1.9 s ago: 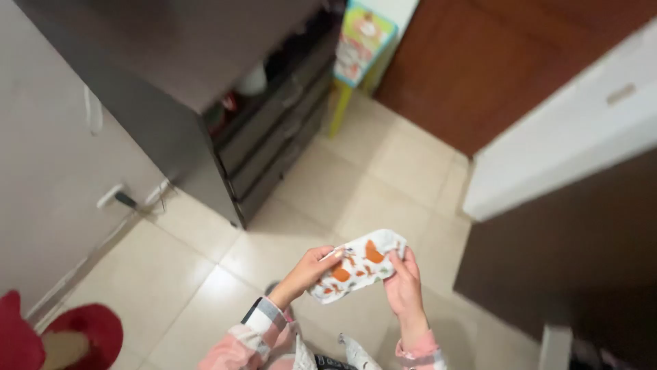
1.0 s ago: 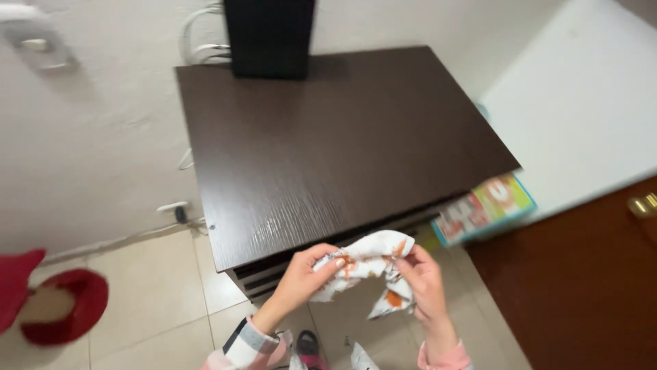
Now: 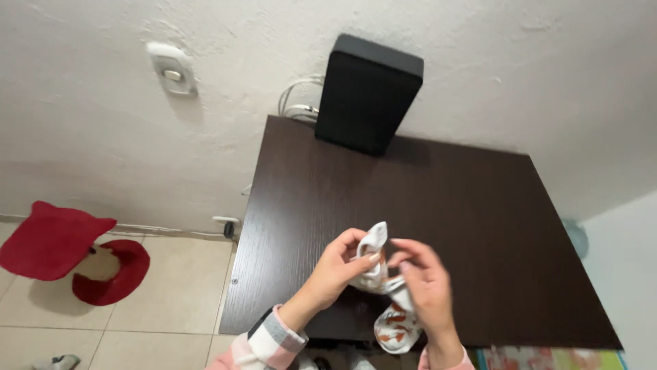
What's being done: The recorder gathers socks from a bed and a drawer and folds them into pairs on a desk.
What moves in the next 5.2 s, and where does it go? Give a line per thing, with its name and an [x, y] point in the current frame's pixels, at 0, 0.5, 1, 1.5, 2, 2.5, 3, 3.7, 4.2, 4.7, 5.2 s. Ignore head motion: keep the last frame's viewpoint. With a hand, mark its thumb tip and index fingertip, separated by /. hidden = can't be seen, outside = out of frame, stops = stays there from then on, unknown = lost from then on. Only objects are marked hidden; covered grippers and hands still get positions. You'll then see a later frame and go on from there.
white sock with orange and green print: [372, 257] [371, 259] [364, 253] [341, 280] [341, 280] hidden hidden hidden hidden hidden hidden
white sock with orange and green print: [397, 321] [417, 328] [413, 326] [390, 309] [378, 265] [361, 269] [354, 269] [343, 262] [341, 257] [338, 258] [334, 259]
left hand: [373, 258]/[374, 245] [320, 237]/[323, 240] [360, 284]/[355, 256] [379, 278]/[376, 262] [339, 241]/[346, 234] [318, 253]/[321, 244] [319, 247]/[315, 238] [362, 310]/[369, 282] [359, 302]/[364, 289] [353, 308]/[349, 289] [356, 307]/[343, 290]
right hand: [402, 266]/[397, 243] [393, 277]/[390, 275] [379, 288]/[376, 261] [387, 274]/[384, 261] [409, 272]/[406, 262] [387, 291]/[368, 278] [376, 294]/[359, 281] [380, 321]/[372, 288] [387, 313]/[373, 287] [370, 304]/[363, 293] [352, 287]/[357, 272]

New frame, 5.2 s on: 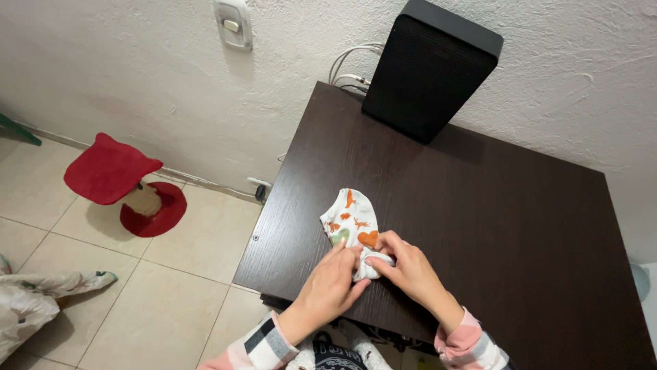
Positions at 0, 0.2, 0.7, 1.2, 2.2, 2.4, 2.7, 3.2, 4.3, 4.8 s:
white sock with orange and green print: [355, 228] [355, 227] [361, 229] [360, 228] [368, 219] [357, 245] [362, 254] [335, 248] outside outside
left hand: [368, 281]/[358, 261] [366, 280]/[366, 263] [356, 267]/[360, 252] [358, 262]/[350, 254] [337, 245]/[337, 226] [353, 251]/[341, 219] [358, 261]/[358, 229] [339, 255]/[338, 235] outside outside
right hand: [369, 260]/[377, 246] [372, 254]/[381, 250] [373, 256]/[378, 243] [364, 268]/[362, 244] [379, 230]/[384, 211] [372, 245]/[363, 228] [379, 240]/[361, 235] [350, 262]/[353, 249] outside outside

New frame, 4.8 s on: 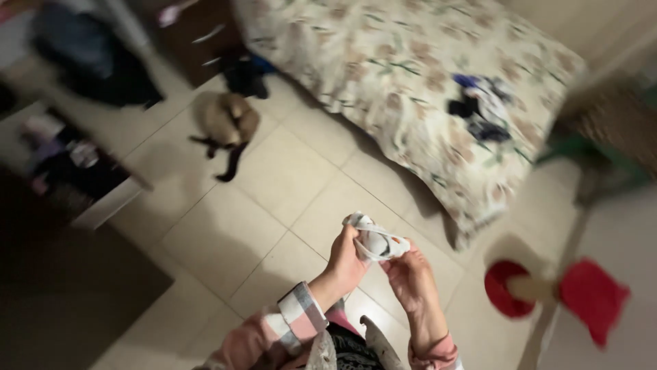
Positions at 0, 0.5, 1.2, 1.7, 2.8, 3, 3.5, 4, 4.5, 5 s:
white sock with orange and green print: [374, 241] [300, 176] [187, 142] [123, 135] outside outside outside outside outside hidden
left hand: [356, 223]/[366, 221] [280, 162]/[295, 161] [157, 137]/[154, 131] [108, 132]/[108, 135] outside outside outside outside outside outside
right hand: [399, 250]/[394, 239] [301, 149]/[301, 155] [188, 140]/[180, 151] [100, 124]/[108, 130] outside outside outside outside outside [4, 239]/[13, 239]

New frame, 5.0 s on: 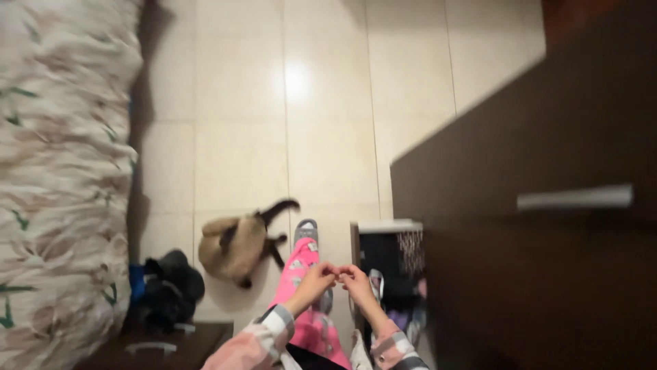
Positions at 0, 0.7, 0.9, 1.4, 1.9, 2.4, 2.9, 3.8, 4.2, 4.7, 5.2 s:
left hand: [335, 276]/[339, 273] [246, 130]/[251, 129] [221, 99]/[226, 98] [143, 28]/[148, 25] outside outside outside outside outside outside outside
right hand: [341, 274]/[337, 270] [280, 133]/[272, 131] [251, 99]/[243, 99] outside outside outside outside outside outside outside outside

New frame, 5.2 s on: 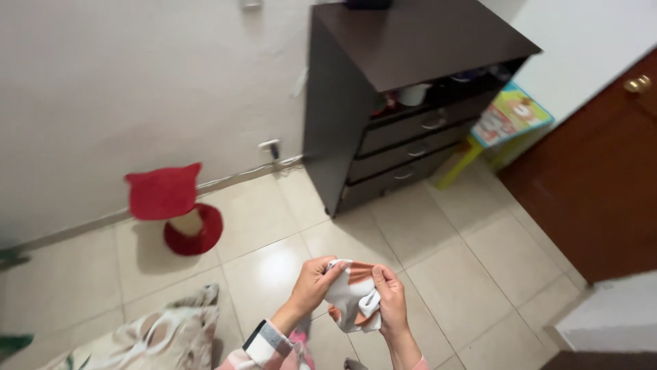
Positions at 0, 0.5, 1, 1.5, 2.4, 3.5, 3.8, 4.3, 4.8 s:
white sock with orange heel and toe: [347, 285] [388, 196] [421, 103] [424, 62] [419, 35] stops
white sock with orange heel and toe: [364, 312] [397, 250] [452, 157] [458, 96] [456, 68] [457, 66] [462, 67] [451, 64] [438, 58]
left hand: [344, 264]/[342, 276] [401, 166]/[402, 186] [401, 73]/[406, 78] [413, 61]/[406, 46] [453, 40]/[453, 44] [463, 49]/[460, 36] [448, 53]/[448, 43] [460, 58]/[462, 59] [420, 37]/[418, 33]
right hand: [378, 267]/[365, 268] [390, 211]/[386, 202] [451, 120]/[447, 123] [445, 63]/[444, 61] [465, 54]/[467, 40] [468, 59]/[467, 46] [476, 43]/[470, 37] [478, 38]/[448, 46] [484, 32]/[477, 32]

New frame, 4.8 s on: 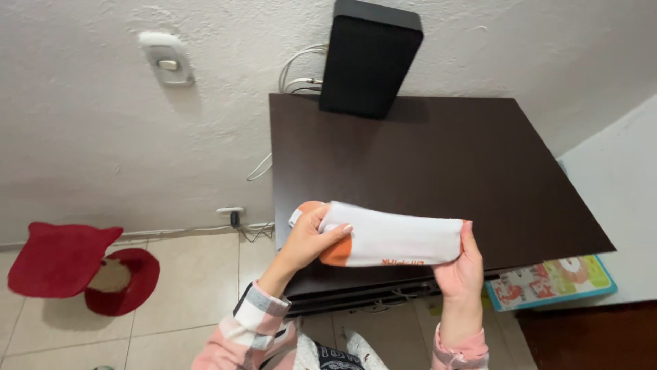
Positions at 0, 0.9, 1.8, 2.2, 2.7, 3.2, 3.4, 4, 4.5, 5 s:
white sock with orange heel and toe: [390, 237] [351, 232] [342, 229] [335, 225] [337, 220] [334, 219] [333, 221] [333, 220] [332, 222] [334, 226]
left hand: [345, 228]/[349, 213] [320, 268]/[317, 250] [358, 264]/[368, 233] [373, 278]/[362, 246] [348, 263]/[353, 255] [350, 267]/[349, 253] [344, 266]/[342, 253] [338, 258]/[333, 245] [330, 253]/[331, 236] [323, 247]/[303, 221]
right hand: [471, 223]/[458, 220] [408, 245]/[394, 247] [384, 230]/[389, 231] [392, 237]/[384, 234] [378, 267]/[373, 252] [355, 253]/[358, 242] [354, 247]/[359, 241] [352, 246]/[352, 235] [346, 241]/[345, 233] [341, 232]/[347, 219]

